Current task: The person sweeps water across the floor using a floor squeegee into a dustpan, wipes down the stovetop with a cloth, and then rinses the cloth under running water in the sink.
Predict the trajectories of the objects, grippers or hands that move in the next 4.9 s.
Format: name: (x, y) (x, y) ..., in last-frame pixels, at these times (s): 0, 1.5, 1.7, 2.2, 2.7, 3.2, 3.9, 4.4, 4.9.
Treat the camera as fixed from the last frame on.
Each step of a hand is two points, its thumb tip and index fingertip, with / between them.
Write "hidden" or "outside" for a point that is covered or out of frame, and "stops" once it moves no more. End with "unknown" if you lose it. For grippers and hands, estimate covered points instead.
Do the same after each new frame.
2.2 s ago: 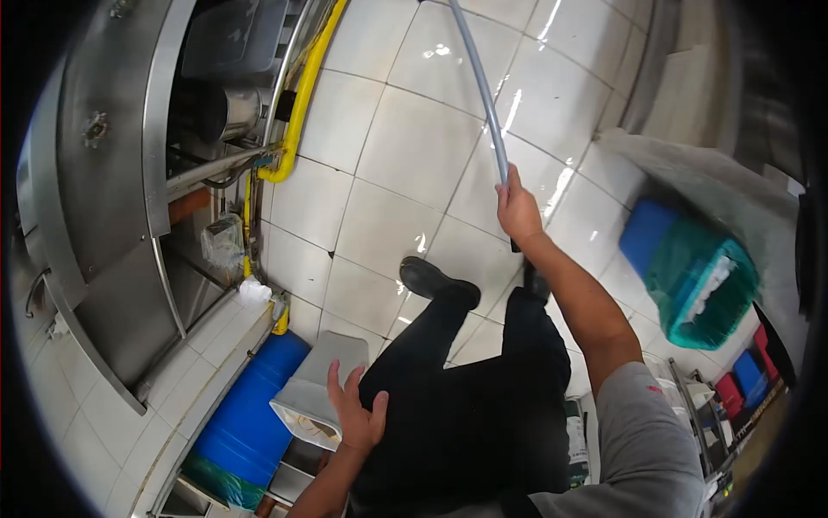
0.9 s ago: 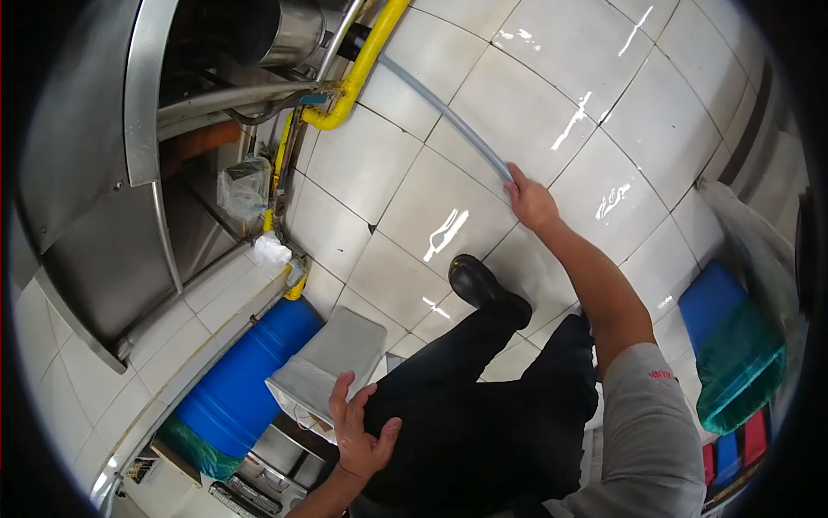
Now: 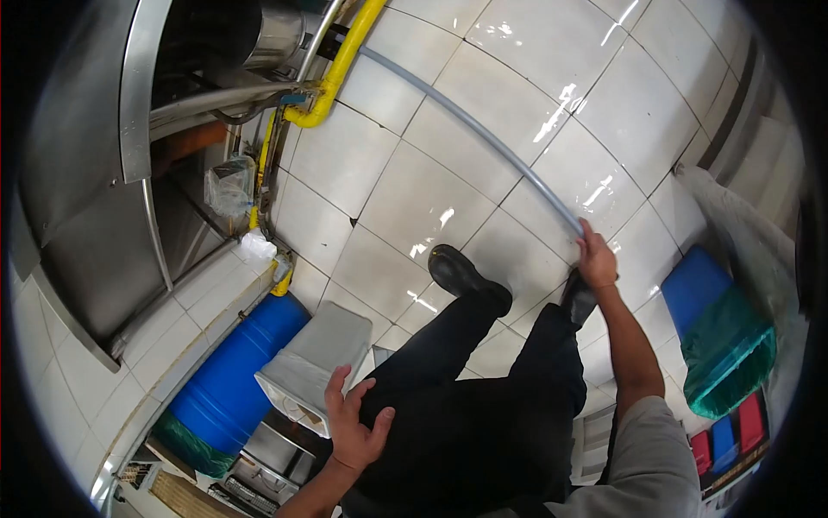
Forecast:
long-handled floor squeegee with turquoise head: (446, 104) (522, 223) (548, 324) hidden hidden (68, 425) hidden hidden hidden
gray dustpan with long black handle: hidden (389, 373) (389, 373) (389, 373) (389, 373) (396, 379) (398, 342) (356, 194) (358, 171)
left hand: (394, 411)/(370, 385) (416, 448)/(395, 427) (390, 470)/(377, 453) (363, 509)/(374, 501) (404, 503)/(403, 495) (365, 477)/(372, 470) (304, 484)/(311, 479) (232, 360)/(242, 361) (235, 285)/(249, 283)
right hand: (581, 240)/(583, 220) (631, 451)/(643, 427) outside/(662, 506) unknown

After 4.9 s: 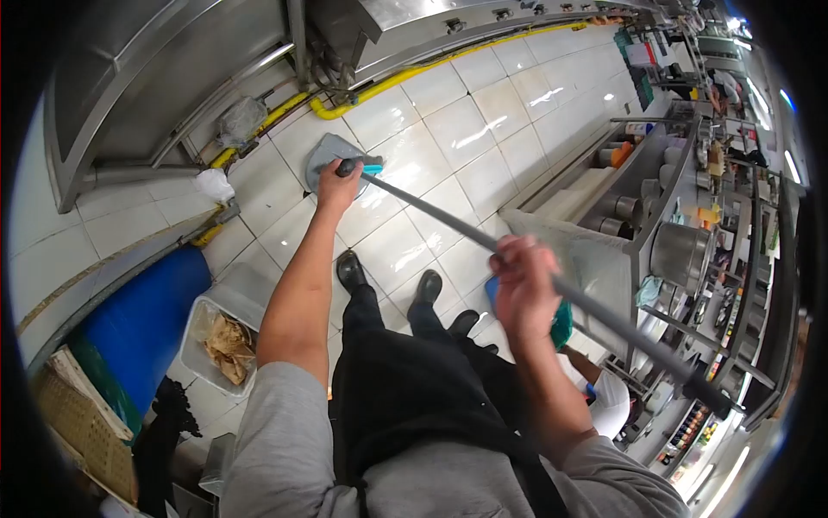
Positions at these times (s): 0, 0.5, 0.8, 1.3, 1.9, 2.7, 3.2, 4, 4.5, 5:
long-handled floor squeegee with turquoise head: (472, 233) (507, 176) (503, 246) (587, 329) (590, 392) (577, 387) (584, 402) (589, 412) (516, 211) (503, 22)
gray dustpan with long black handle: (331, 161) (340, 167) (336, 164) (349, 172) (333, 254) (204, 418) (216, 443) (278, 260) (266, 242) (268, 241)
left hand: (358, 165)/(349, 172) (348, 189)/(339, 193) (349, 193)/(341, 193) (320, 267)/(308, 267) outside outside outside (257, 389)/(246, 388) (215, 296)/(206, 287) (220, 337)/(213, 329)
right hand: (532, 236)/(521, 256) (547, 170)/(541, 189) (551, 245)/(541, 262) (689, 342)/(672, 363) (618, 359)/(602, 360) (613, 342)/(599, 339) (614, 366)/(598, 363) (625, 374)/(603, 381) (578, 140)/(561, 165) outside/(532, 5)

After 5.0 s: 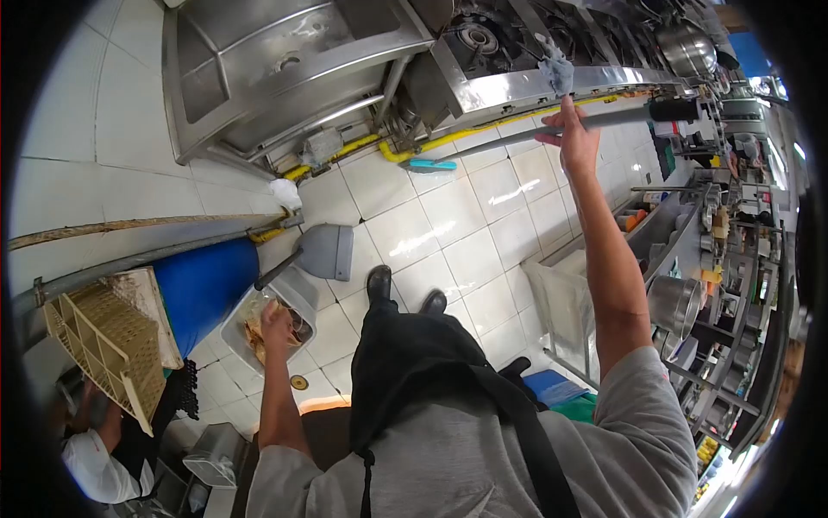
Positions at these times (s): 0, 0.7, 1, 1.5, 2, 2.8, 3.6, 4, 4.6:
long-handled floor squeegee with turquoise head: (537, 133) (444, 161) (247, 274) (220, 282) (234, 263) (211, 155) stops
left hand: (286, 311)/(277, 305) (473, 210)/(443, 183) (284, 250)/(289, 255) (222, 260)/(222, 261) (214, 268)/(218, 278) (205, 30)/(221, 36) outside/(261, 2) outside (270, 41)/(271, 54)
right hand: (566, 98)/(556, 118) (455, 187)/(444, 185) (470, 261)/(423, 204) (379, 6)/(367, 13) outside outside (355, 15)/(346, 17) outside (340, 36)/(356, 46)

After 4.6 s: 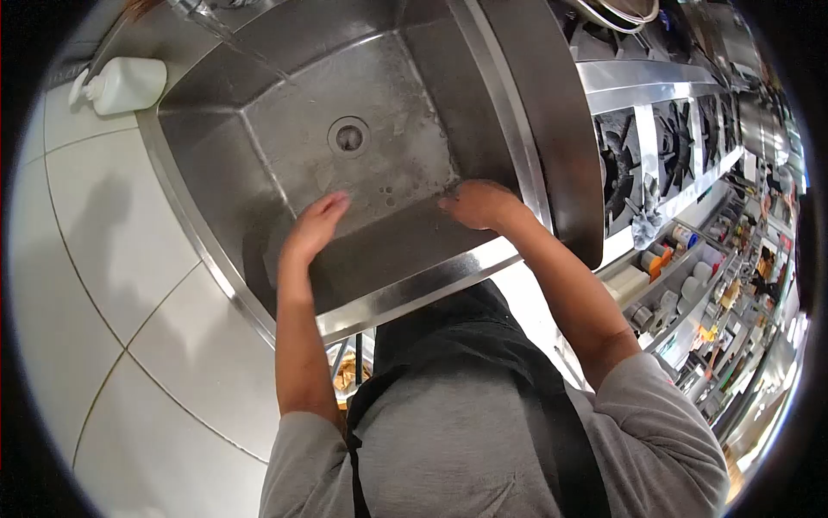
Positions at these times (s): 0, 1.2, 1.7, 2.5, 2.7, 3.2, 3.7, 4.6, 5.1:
gray-blue cloth: (646, 223) (646, 223) (646, 223) (646, 223) (646, 223) (646, 223) (646, 223) (646, 232) (586, 269)
left hand: (347, 202)/(344, 198) (352, 153)/(361, 162) (362, 188)/(362, 190) (255, 219)/(261, 225) (219, 238)/(202, 227) (283, 282)/(254, 262) (365, 232)/(361, 224) (344, 324)/(332, 302) (452, 228)/(446, 210)
right hand: (446, 203)/(460, 201) (368, 158)/(371, 169) (365, 172)/(369, 169) (308, 63)/(300, 74) (224, 152)/(223, 175) (303, 42)/(286, 59) (346, 200)/(359, 192) (633, 227)/(632, 223) (575, 266)/(572, 264)

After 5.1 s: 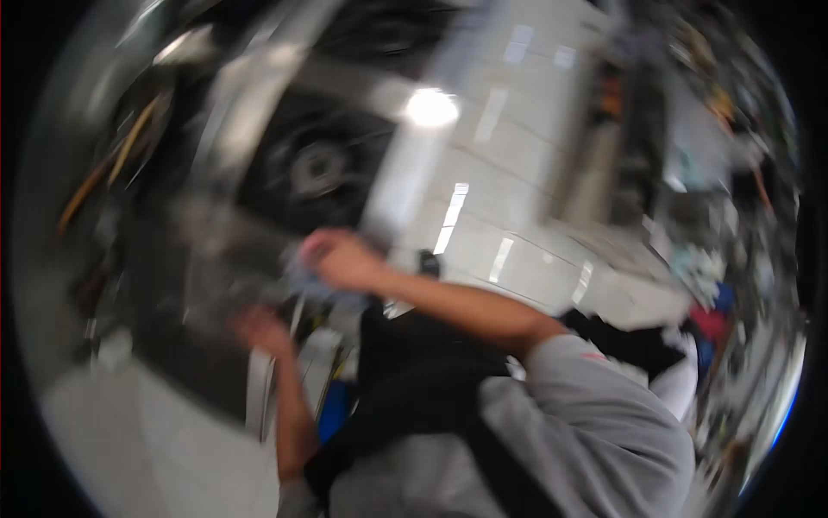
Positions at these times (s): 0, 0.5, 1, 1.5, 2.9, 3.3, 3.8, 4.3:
gray-blue cloth: (308, 269) (223, 218) (400, 171) (288, 74) (422, 108) (352, 267) (390, 89) (390, 89)
right hand: (310, 272)/(309, 272) (239, 236)/(236, 233) (413, 152)/(415, 151) (284, 85)/(288, 77) (421, 108)/(424, 100) (362, 274)/(358, 271) (379, 164)/(368, 135) (459, 257)/(456, 249)

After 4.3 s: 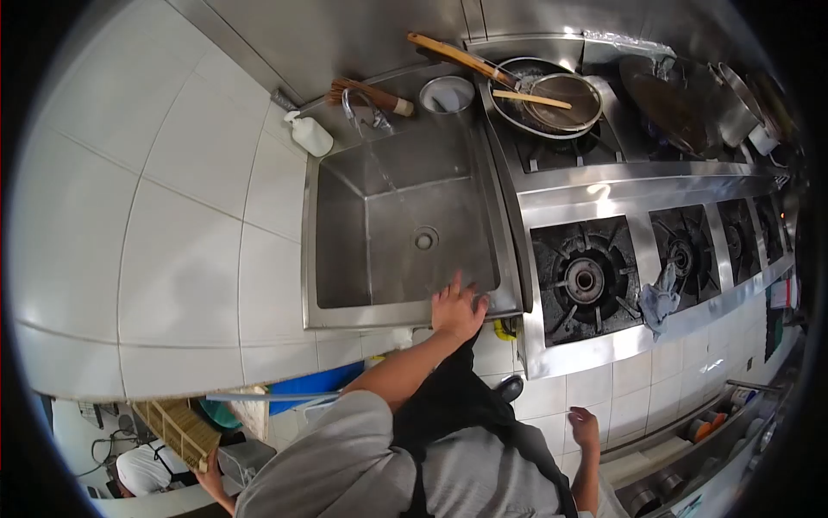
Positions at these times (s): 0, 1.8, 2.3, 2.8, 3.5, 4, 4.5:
left hand: (484, 301)/(473, 284) (424, 228)/(425, 218) (570, 358)/(570, 325) (595, 379)/(594, 364) (629, 352)/(633, 345) (610, 409)/(605, 403) (603, 427)/(597, 423)
right hand: (571, 418)/(573, 411) (507, 499)/(503, 498) (500, 509)/(495, 508) outside outside outside outside

